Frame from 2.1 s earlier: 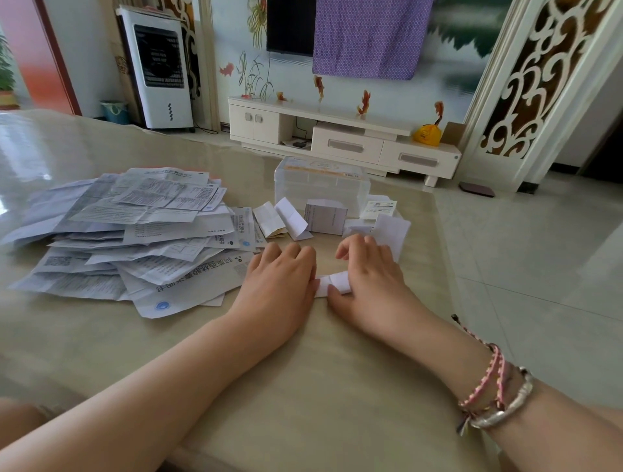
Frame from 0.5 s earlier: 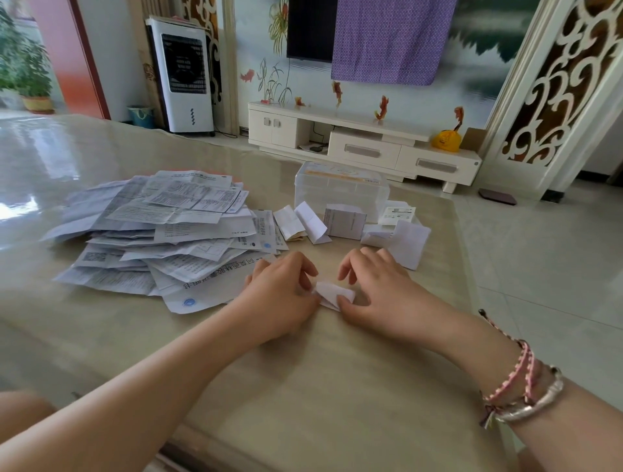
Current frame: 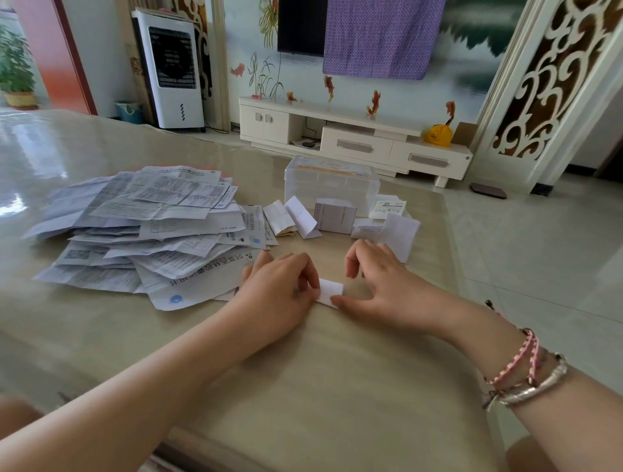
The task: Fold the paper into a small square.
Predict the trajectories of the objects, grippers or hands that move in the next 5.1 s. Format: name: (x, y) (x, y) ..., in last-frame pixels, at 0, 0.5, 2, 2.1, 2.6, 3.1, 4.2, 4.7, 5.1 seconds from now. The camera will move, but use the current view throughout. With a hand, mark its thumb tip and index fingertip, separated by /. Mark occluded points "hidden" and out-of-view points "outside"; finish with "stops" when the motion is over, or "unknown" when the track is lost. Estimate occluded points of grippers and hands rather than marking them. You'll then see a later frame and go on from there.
small white folded paper: (328, 292) (327, 293) (313, 243) stops
small printed leaflet: (178, 192) (178, 192) (173, 193) (171, 196) (194, 187) (206, 209) (346, 297) (338, 302) (345, 305)
left hand: (317, 280)/(317, 279) (314, 278)/(316, 280) (187, 231)/(167, 216) (186, 228)/(168, 217) (188, 198)/(194, 201) (242, 247)/(247, 240) (336, 328)/(300, 319) (319, 302)/(317, 253) (336, 322)/(339, 288)
right hand: (329, 297)/(352, 278) (339, 281)/(359, 274) (302, 234)/(289, 238) (297, 238)/(284, 241) (285, 232)/(274, 207) (277, 246)/(264, 229) (375, 304)/(371, 298) (358, 294)/(381, 280) (366, 318)/(351, 291)

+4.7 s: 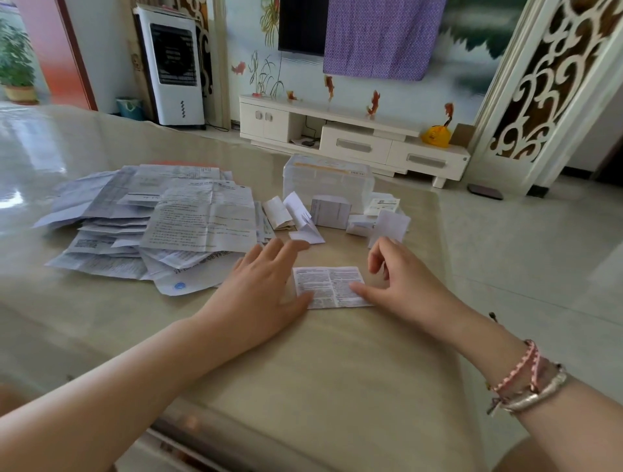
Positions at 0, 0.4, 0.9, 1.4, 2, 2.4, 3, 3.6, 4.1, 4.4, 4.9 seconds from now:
small printed leaflet: (330, 287) (335, 289) (328, 288) (316, 290) (316, 292) (326, 274) (335, 248) stops
creased leaflet with black text: (201, 219) (201, 219) (201, 219) (201, 219) (201, 219) (201, 219) (208, 215) (226, 216) (268, 229) (287, 235) (287, 272)
left hand: (314, 291)/(313, 245) (328, 307)/(333, 279) (324, 302)/(330, 280) (297, 284)/(312, 262) (311, 297)/(316, 271) (292, 269)/(297, 256) (250, 257)/(223, 209) (238, 227)/(235, 247) (252, 253)/(262, 231) (256, 260)/(259, 248) (260, 287)/(254, 261)
right hand: (350, 284)/(372, 271) (357, 306)/(344, 281) (361, 294)/(347, 293) (314, 301)/(322, 236) (327, 290)/(324, 258) (335, 290)/(324, 280) (331, 247)/(322, 239) (263, 253)/(254, 213) (312, 235)/(301, 225) (334, 250)/(325, 231) (327, 282)/(341, 289)

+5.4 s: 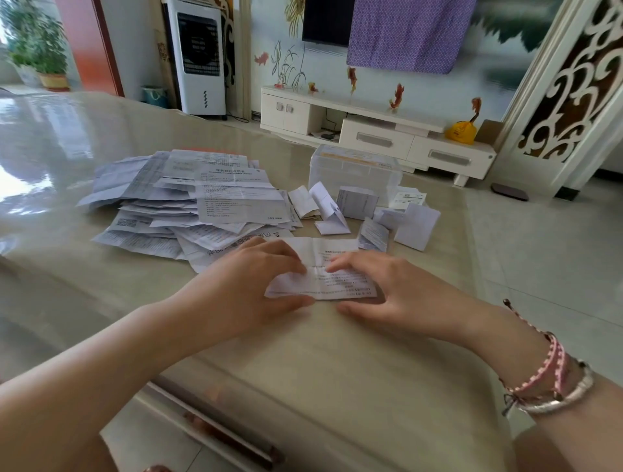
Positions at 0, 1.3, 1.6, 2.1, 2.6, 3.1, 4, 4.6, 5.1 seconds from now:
creased leaflet with black text: (319, 272) (321, 269) (324, 270) (338, 276) (330, 278) (328, 280) (330, 247) (403, 242) (403, 242)
white leaflet with blank back: (241, 198) (241, 198) (241, 198) (241, 198) (241, 198) (241, 198) (240, 191) (245, 188) (283, 222)
left hand: (318, 298)/(312, 273) (308, 271)/(320, 263) (314, 278)/(321, 263) (330, 287)/(330, 282) (311, 279)/(313, 277) (312, 278)/(310, 277) (266, 218)/(253, 201) (250, 202)/(255, 210) (289, 232)/(299, 237)
right hand: (337, 305)/(326, 270) (333, 283)/(324, 260) (359, 280)/(331, 259) (336, 263)/(333, 236) (323, 291)/(318, 230) (348, 273)/(342, 231) (342, 249)/(316, 233) (323, 228)/(315, 209) (326, 246)/(320, 234)

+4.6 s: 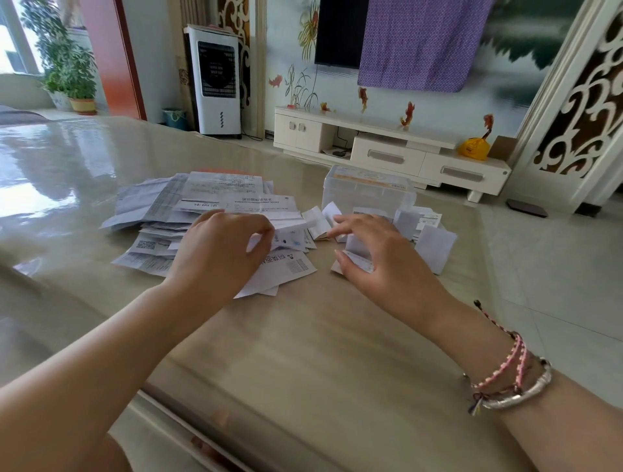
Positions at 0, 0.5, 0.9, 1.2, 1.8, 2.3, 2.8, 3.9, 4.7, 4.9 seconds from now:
white leaflet with blank back: (261, 213) (298, 248) (299, 260) (300, 264) (305, 277) (301, 278) (305, 278) (313, 300) (311, 299) (305, 299)
left hand: (265, 226)/(270, 233) (304, 257)/(314, 263) (291, 293)/(303, 258) (268, 286)/(287, 282) (284, 285)/(270, 278) (278, 297)/(280, 239) (298, 300)/(297, 286) (287, 294)/(308, 277) (290, 302)/(311, 282) (285, 300)/(311, 286)
right hand: (337, 253)/(330, 233) (340, 270)/(334, 258) (342, 275)/(345, 272) (346, 280)/(341, 241) (333, 278)/(337, 266) (323, 291)/(327, 241) (333, 293)/(316, 285) (330, 301)/(334, 276) (355, 300)/(325, 287) (341, 290)/(330, 289)

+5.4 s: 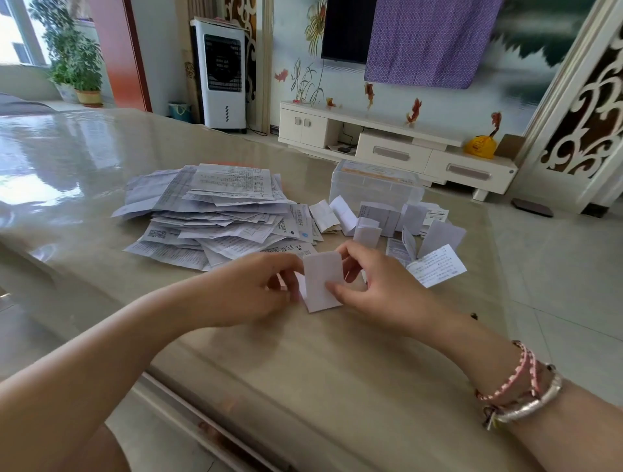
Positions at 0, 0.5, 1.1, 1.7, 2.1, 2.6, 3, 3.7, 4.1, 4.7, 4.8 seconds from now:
white leaflet with blank back: (322, 281) (322, 286) (317, 286) (440, 229) (479, 264) (466, 254) stops
thin leaflet with red marks: (231, 181) (231, 181) (231, 181) (231, 181) (231, 181) (231, 181) (231, 181) (237, 188) (251, 201) (287, 230) (298, 233)
left hand: (290, 291)/(319, 284) (309, 294)/(307, 281) (293, 266)/(305, 267) (327, 241)/(349, 247) (347, 249)/(368, 257) (337, 246)/(359, 254) (298, 228)/(316, 230) (244, 209)/(247, 186) (280, 228)/(269, 209) (296, 249)/(278, 267) (306, 252)/(285, 270)
right hand: (323, 283)/(327, 269) (311, 296)/(316, 231) (337, 297)/(315, 283) (475, 230)/(462, 217) (496, 269)/(478, 265) (495, 250)/(480, 256) (387, 239)/(383, 251) (335, 251)/(329, 258) (331, 253)/(324, 260) (332, 264)/(322, 222) (333, 263)/(321, 243)

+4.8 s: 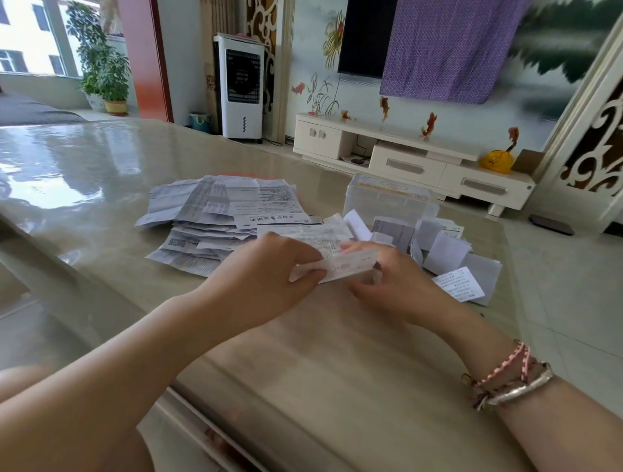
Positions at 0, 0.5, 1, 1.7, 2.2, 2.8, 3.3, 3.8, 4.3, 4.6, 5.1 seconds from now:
thin leaflet with red marks: (313, 247) (327, 249) (321, 285) (328, 276) (328, 288) (332, 290) (332, 290) (319, 293) (314, 291) (323, 297) (367, 259)
left hand: (322, 267)/(300, 284) (303, 266)/(303, 236) (302, 292)/(285, 213) (302, 288)/(309, 284) (301, 279)/(302, 245) (300, 280)/(316, 270) (327, 296)/(340, 286) (303, 281)/(310, 282) (300, 287)/(298, 267) (314, 279)/(308, 266) (353, 247)/(349, 241)
right hand: (347, 278)/(335, 258) (360, 266)/(358, 258) (355, 290)/(368, 262) (358, 286)/(343, 272) (352, 283)/(354, 250) (366, 300)/(339, 282) (370, 289)/(350, 291) (326, 288)/(329, 282) (321, 306)/(316, 287) (330, 312)/(318, 286) (370, 284)/(365, 249)

